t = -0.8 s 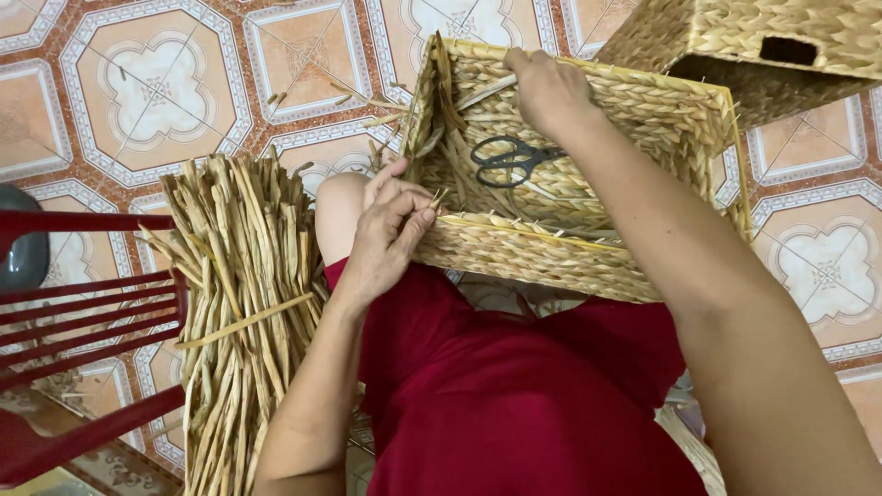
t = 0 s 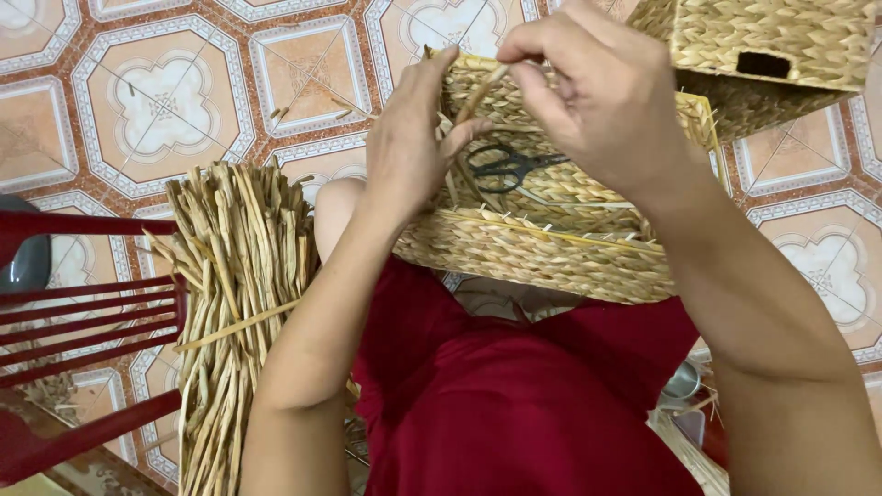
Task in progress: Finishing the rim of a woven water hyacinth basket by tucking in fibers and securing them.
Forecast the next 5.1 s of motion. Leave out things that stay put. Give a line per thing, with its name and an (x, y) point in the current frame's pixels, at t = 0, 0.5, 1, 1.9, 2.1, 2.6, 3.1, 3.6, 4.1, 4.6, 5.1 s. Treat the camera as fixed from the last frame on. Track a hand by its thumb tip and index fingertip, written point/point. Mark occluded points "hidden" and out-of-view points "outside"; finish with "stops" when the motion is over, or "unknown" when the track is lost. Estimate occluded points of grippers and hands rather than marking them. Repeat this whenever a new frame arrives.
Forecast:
long water hyacinth strand: (496, 76) (686, 138) (662, 279) (547, 230) (544, 238) (549, 300) (560, 270) (529, 250) (523, 252) (525, 266) (525, 274)
left hand: (479, 121)/(452, 62) (488, 142)/(497, 122) (513, 197)/(502, 184) (513, 230)/(499, 211) (530, 223)/(528, 225) (492, 225)/(483, 229) (472, 255)/(471, 239) (415, 210)/(421, 200) (419, 212)/(420, 203) (427, 210)/(418, 202) (426, 215)/(419, 206)

